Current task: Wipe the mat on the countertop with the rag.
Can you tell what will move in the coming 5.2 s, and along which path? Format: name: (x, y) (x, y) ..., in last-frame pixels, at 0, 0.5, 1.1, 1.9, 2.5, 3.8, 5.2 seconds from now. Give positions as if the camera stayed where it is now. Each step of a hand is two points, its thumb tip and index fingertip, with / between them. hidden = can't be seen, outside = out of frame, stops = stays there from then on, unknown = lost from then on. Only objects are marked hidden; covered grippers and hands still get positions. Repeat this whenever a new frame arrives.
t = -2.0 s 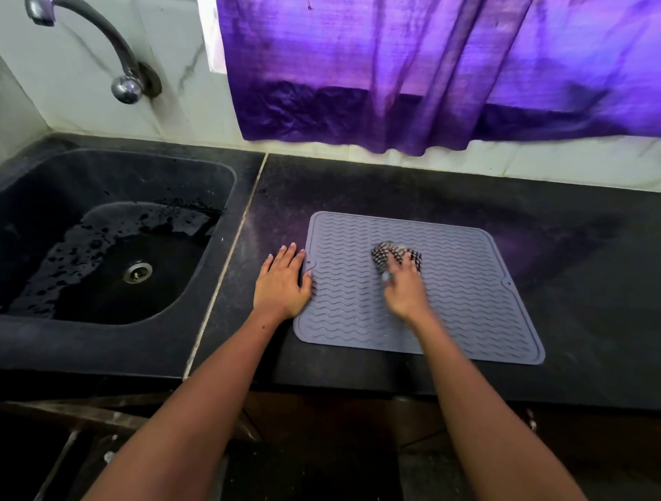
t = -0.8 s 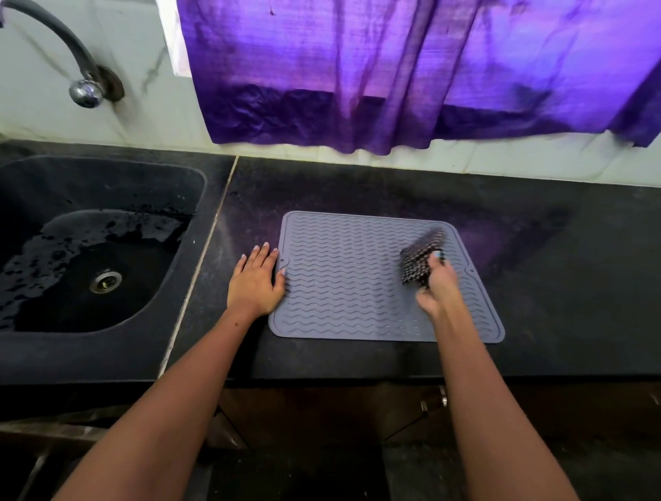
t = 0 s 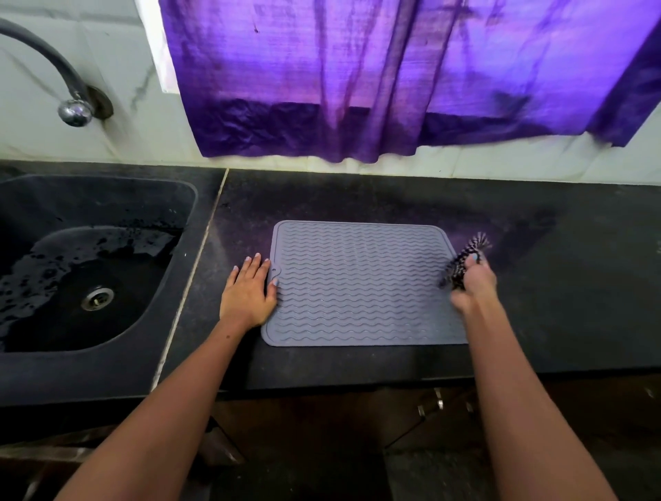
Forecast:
black and white checkered rag: (466, 260) (432, 273) (459, 286) (394, 285) (340, 288) (286, 291) (321, 251)
left hand: (274, 280)/(265, 258) (274, 280)/(264, 259) (274, 280)/(264, 259) (273, 278)/(265, 258) (270, 286)/(263, 262) (261, 289)/(266, 264) (272, 267)/(259, 243)
right hand: (463, 257)/(461, 248) (426, 285)/(428, 267) (441, 303)/(457, 280) (382, 309)/(392, 276) (332, 314)/(340, 279) (276, 314)/(286, 277) (313, 266)/(320, 240)

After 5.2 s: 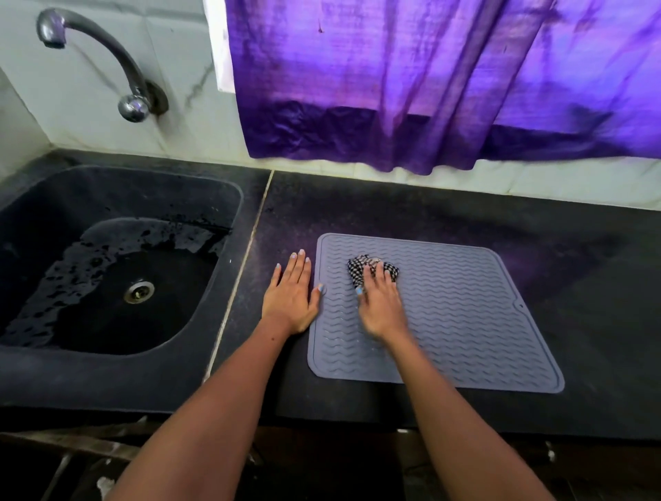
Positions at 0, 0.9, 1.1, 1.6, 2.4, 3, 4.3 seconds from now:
black and white checkered rag: (371, 271) (388, 267) (413, 260) (425, 260) (456, 258) (489, 272) (528, 324)
right hand: (362, 286)/(370, 258) (384, 287)/(384, 260) (417, 257)/(407, 247) (413, 276)/(423, 254) (449, 272)/(448, 250) (476, 287)/(491, 266) (514, 343)/(531, 319)

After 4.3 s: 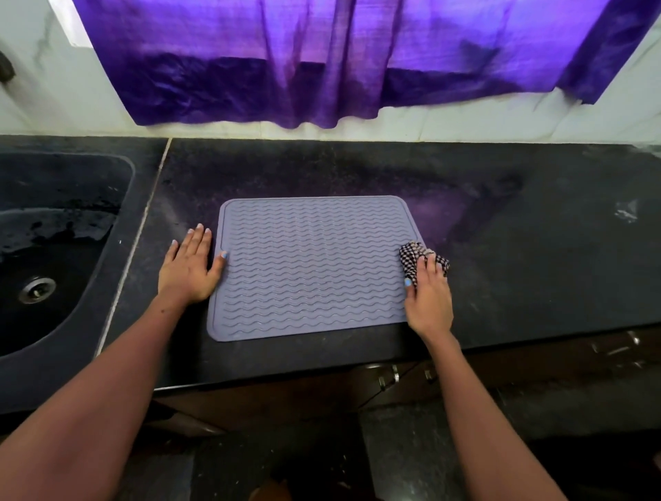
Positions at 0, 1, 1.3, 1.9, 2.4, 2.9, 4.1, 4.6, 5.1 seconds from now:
black and white checkered rag: (421, 261) (375, 252) (312, 259) (297, 227) (270, 245) (256, 247) (285, 229) (298, 223) (312, 222)
left hand: (222, 254)/(204, 231) (221, 260)/(204, 243) (218, 262)/(205, 245) (216, 261)/(205, 245) (216, 260)/(204, 238) (214, 259)/(204, 238) (213, 257)/(197, 237) (215, 245)/(198, 225) (216, 244)/(198, 226)
right hand: (410, 281)/(425, 256) (381, 261)/(384, 246) (308, 275)/(319, 245) (290, 248)/(301, 223) (274, 253)/(271, 236) (251, 273)/(251, 238) (272, 245)/(281, 217) (298, 220)/(293, 208) (301, 247)/(303, 215)

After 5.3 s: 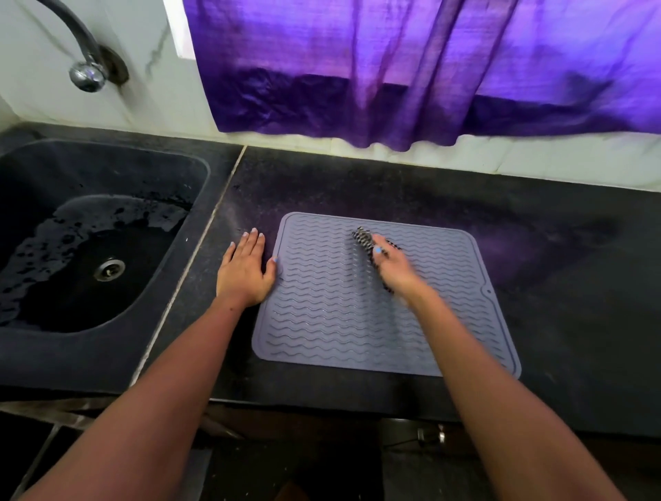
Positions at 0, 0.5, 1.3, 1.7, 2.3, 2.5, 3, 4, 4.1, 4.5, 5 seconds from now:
black and white checkered rag: (372, 247) (384, 251) (407, 243) (436, 236) (461, 229) (450, 261) (460, 262) (469, 300) (470, 296) (480, 311) (496, 295)
left hand: (273, 258)/(258, 235) (274, 257)/(259, 234) (275, 258)/(259, 236) (275, 258)/(258, 234) (275, 258)/(259, 234) (274, 257)/(259, 235) (277, 260)/(259, 234) (276, 272)/(261, 245) stops
right hand: (372, 249)/(370, 234) (368, 273)/(375, 242) (389, 257)/(403, 235) (431, 243)/(444, 226) (459, 245)/(468, 230) (431, 275)/(449, 253) (451, 281)/(466, 254) (451, 314)/(465, 290) (467, 309)/(468, 292) (465, 323)/(486, 303) (494, 293)/(492, 277)

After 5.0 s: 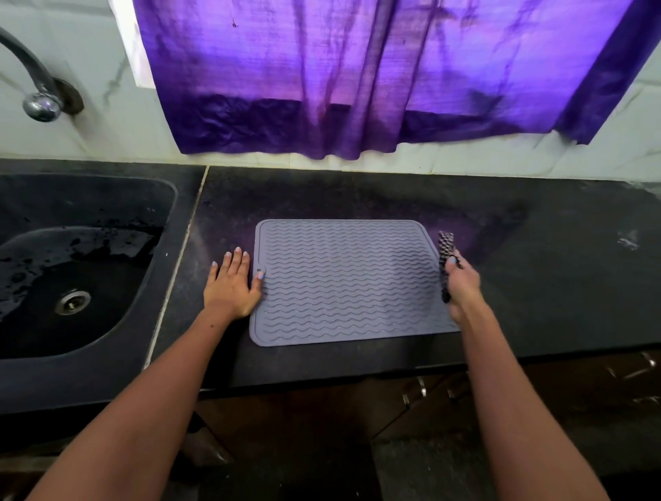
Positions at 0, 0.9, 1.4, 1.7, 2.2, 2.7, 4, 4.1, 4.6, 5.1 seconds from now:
black and white checkered rag: (446, 262) (321, 274) (317, 248) (286, 272) (274, 253) (296, 241) (312, 218) (328, 197) (317, 223) (344, 228)
right hand: (445, 260)/(441, 250) (314, 287)/(325, 258) (319, 256)/(325, 243) (275, 294)/(285, 262) (268, 267)/(277, 243) (298, 234)/(296, 231) (312, 214)/(304, 212) (328, 206)/(334, 196) (319, 225)/(318, 217) (337, 243)/(347, 222)

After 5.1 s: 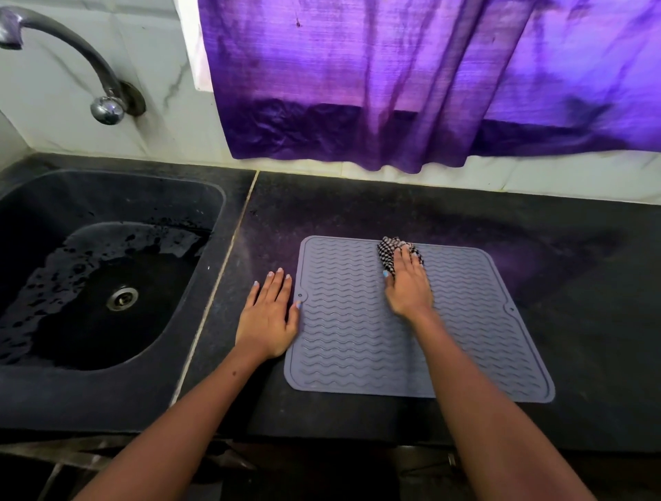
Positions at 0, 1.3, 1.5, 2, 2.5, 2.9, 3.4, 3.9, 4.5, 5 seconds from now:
black and white checkered rag: (398, 254) (469, 280) (467, 278) (492, 300) (519, 305) (516, 328) (452, 314) (451, 288) (400, 297) (372, 297)
right hand: (388, 271)/(401, 247) (459, 291)/(471, 266) (457, 294)/(466, 271) (477, 318)/(497, 292) (524, 296)/(502, 290) (501, 346)/(515, 321) (435, 330)/(452, 301) (450, 293)/(455, 277) (404, 291)/(403, 277) (353, 321)/(367, 287)

